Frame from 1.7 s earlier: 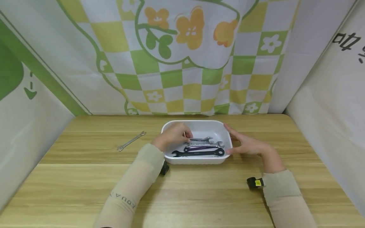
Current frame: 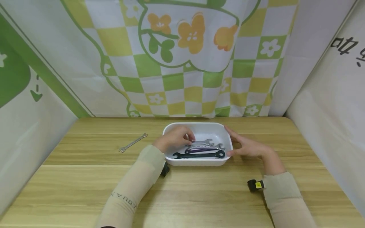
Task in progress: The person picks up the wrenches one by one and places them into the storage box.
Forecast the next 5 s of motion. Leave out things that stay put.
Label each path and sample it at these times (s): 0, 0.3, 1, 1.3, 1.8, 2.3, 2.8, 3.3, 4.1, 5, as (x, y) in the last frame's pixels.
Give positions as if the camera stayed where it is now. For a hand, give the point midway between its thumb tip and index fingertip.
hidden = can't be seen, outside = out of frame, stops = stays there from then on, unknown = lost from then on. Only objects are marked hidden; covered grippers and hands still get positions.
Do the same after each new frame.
small thin silver wrench: (133, 143) (133, 143) (133, 143) (133, 143) (133, 143) (133, 143) (134, 143) (139, 148) (139, 153) (137, 150)
left hand: (188, 142) (188, 136) (153, 127) (138, 131) (131, 135) (131, 140) (132, 142) (135, 148) stops

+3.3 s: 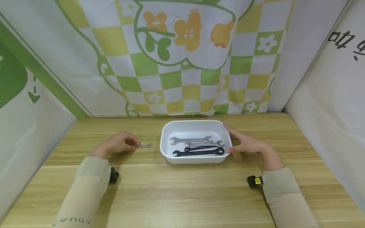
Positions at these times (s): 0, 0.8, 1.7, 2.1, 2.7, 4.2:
small thin silver wrench: (138, 147) (138, 152) (137, 149) (135, 145) (137, 140) (178, 130)
left hand: (134, 147) (134, 151) (133, 149) (132, 146) (134, 141) (172, 131)

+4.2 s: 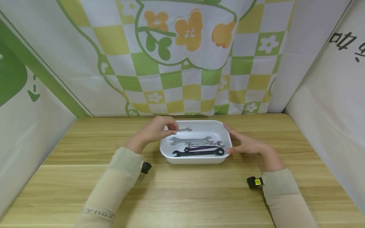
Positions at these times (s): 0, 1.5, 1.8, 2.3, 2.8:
small thin silver wrench: (179, 130) (186, 133) (186, 135) (185, 138) (185, 138)
left hand: (172, 131) (182, 134) (181, 135) stops

